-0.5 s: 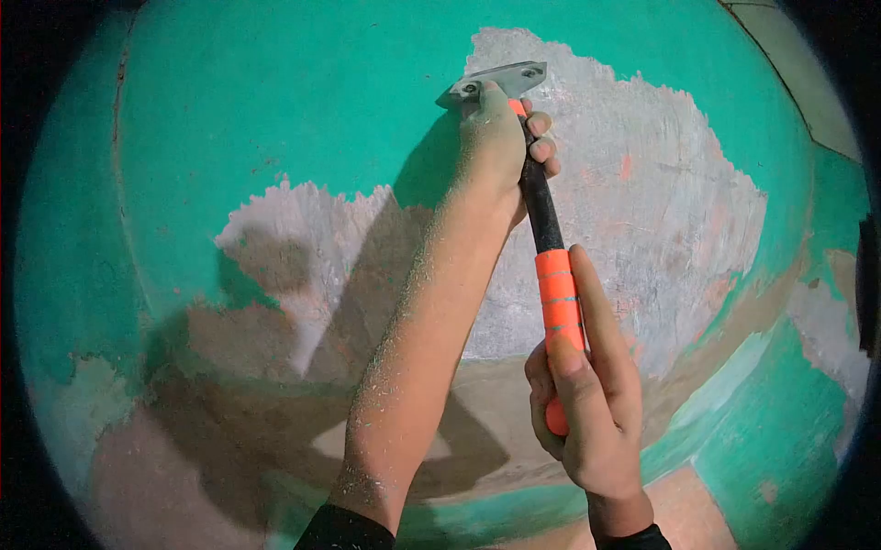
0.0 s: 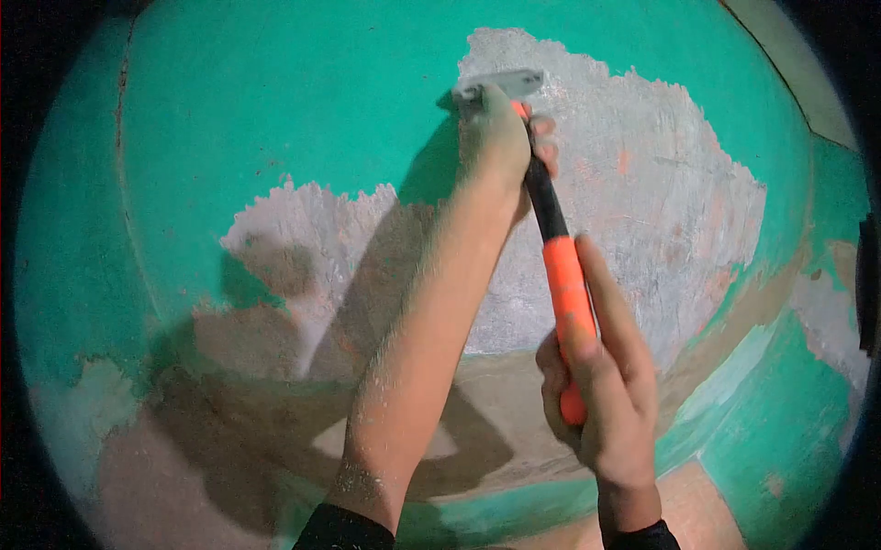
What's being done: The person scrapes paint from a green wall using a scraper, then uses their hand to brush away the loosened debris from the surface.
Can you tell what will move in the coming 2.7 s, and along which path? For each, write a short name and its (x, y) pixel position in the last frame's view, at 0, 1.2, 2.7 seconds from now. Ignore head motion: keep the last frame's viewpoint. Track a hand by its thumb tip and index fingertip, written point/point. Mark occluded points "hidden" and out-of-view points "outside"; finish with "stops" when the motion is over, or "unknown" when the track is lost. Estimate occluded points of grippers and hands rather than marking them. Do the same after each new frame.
paint scraper with orange and black handle: (551, 220) (579, 198) (501, 346)
left hand: (498, 88)/(525, 110) (504, 69)/(532, 87) (470, 254)/(508, 280)
right hand: (581, 331)/(580, 254) (626, 285)/(606, 210) (507, 461)/(523, 418)

